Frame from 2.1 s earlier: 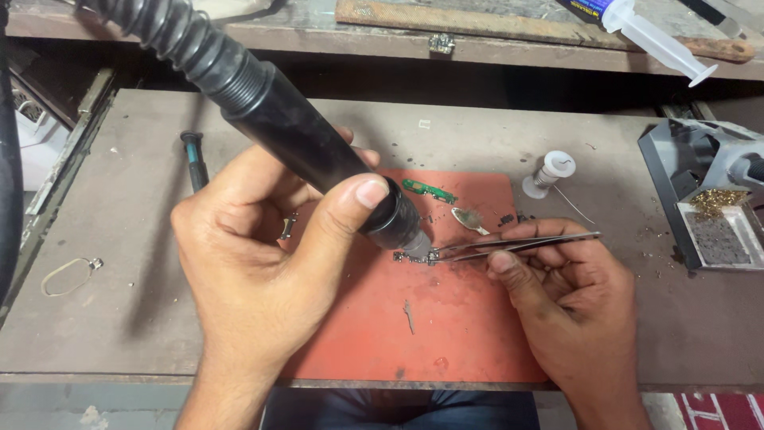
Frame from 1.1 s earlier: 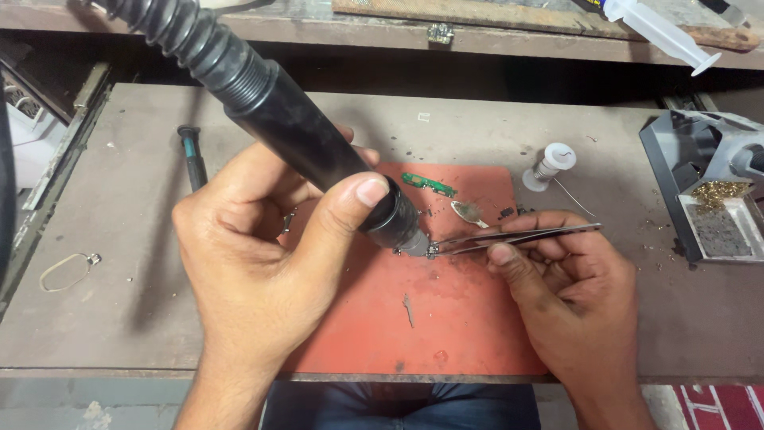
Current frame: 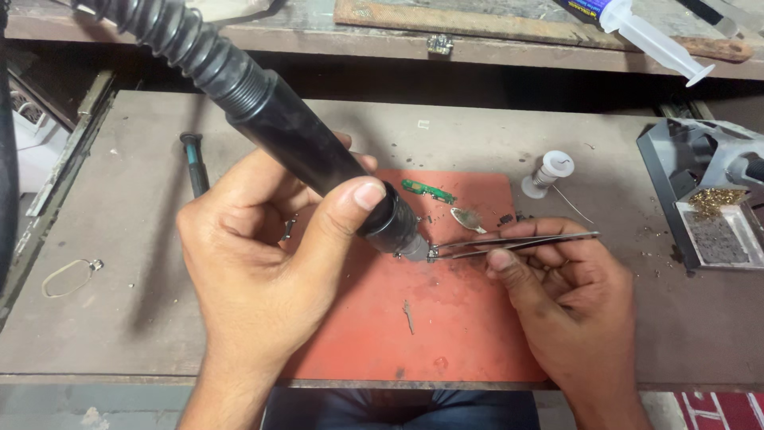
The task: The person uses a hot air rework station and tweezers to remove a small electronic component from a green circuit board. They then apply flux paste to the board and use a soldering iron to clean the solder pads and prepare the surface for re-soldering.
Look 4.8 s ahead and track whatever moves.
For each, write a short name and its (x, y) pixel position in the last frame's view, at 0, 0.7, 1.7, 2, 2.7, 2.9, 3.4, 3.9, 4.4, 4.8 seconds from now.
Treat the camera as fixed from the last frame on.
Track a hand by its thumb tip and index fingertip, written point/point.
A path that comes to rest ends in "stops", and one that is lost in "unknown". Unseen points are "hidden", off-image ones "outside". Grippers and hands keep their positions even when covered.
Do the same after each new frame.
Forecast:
black hot air gun: (309, 148) (314, 141) (307, 136) (308, 138) (292, 128) stops
curved metal tweezers: (516, 242) (517, 241) (517, 241) (517, 240) (522, 240) (522, 241) (519, 231) (510, 227) stops
left hand: (370, 183)/(349, 160) (374, 178)/(357, 153) (369, 171)/(348, 138) (370, 175)/(349, 147) (353, 162)/(332, 134) (351, 168)/(331, 142) (355, 160)/(338, 143) (350, 163)/(334, 141) (350, 162)/(333, 140) (348, 161)/(335, 148)
right hand: (499, 257)/(509, 232) (502, 257)/(509, 231) (501, 257)/(509, 229) (501, 256)/(509, 229) (508, 255)/(516, 226) (506, 257)/(515, 227) (506, 246)/(516, 220) (499, 240)/(507, 218) stops

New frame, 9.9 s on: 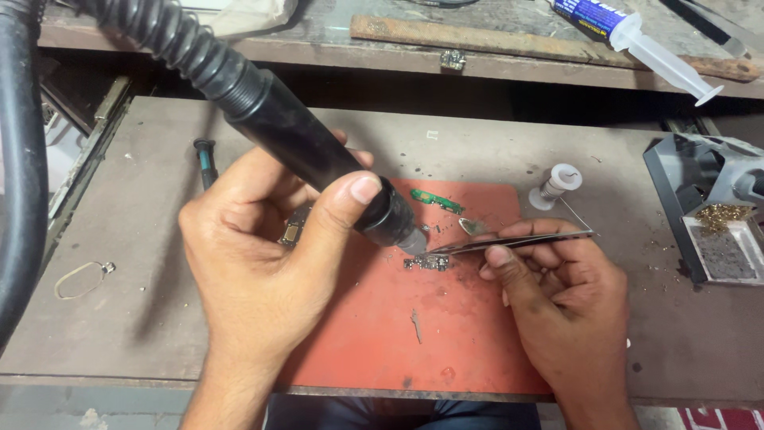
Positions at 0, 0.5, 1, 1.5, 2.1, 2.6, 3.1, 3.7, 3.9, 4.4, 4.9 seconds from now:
left hand: (366, 178)/(347, 150) (370, 180)/(354, 157) (364, 181)/(348, 154) (354, 182)/(338, 159) (359, 181)/(343, 154) (376, 180)/(359, 153) (377, 181)/(361, 159) (366, 180)/(350, 159) (372, 180)/(356, 159) (361, 178)/(346, 154) (365, 177)/(348, 150)

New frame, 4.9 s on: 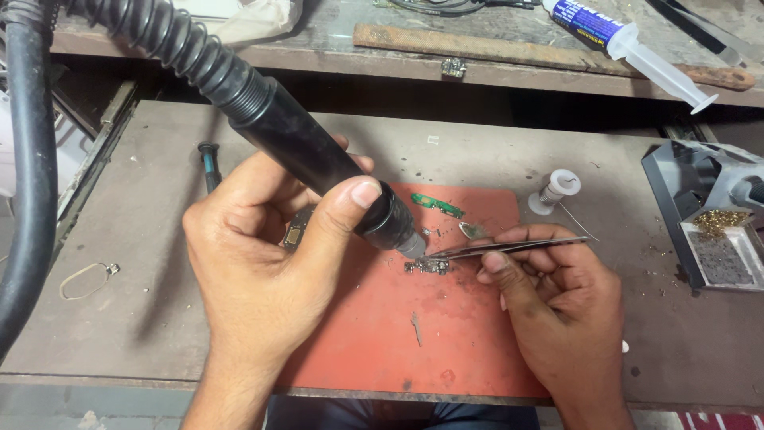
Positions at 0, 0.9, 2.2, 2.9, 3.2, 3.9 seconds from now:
curved metal tweezers: (506, 246) (505, 246) (507, 244) (512, 241) (516, 241) (533, 245)
right hand: (494, 261)/(503, 237) (495, 259)/(504, 238) (498, 257)/(506, 236) (502, 250)/(510, 230) (500, 253)/(511, 228) (515, 255)/(528, 234)

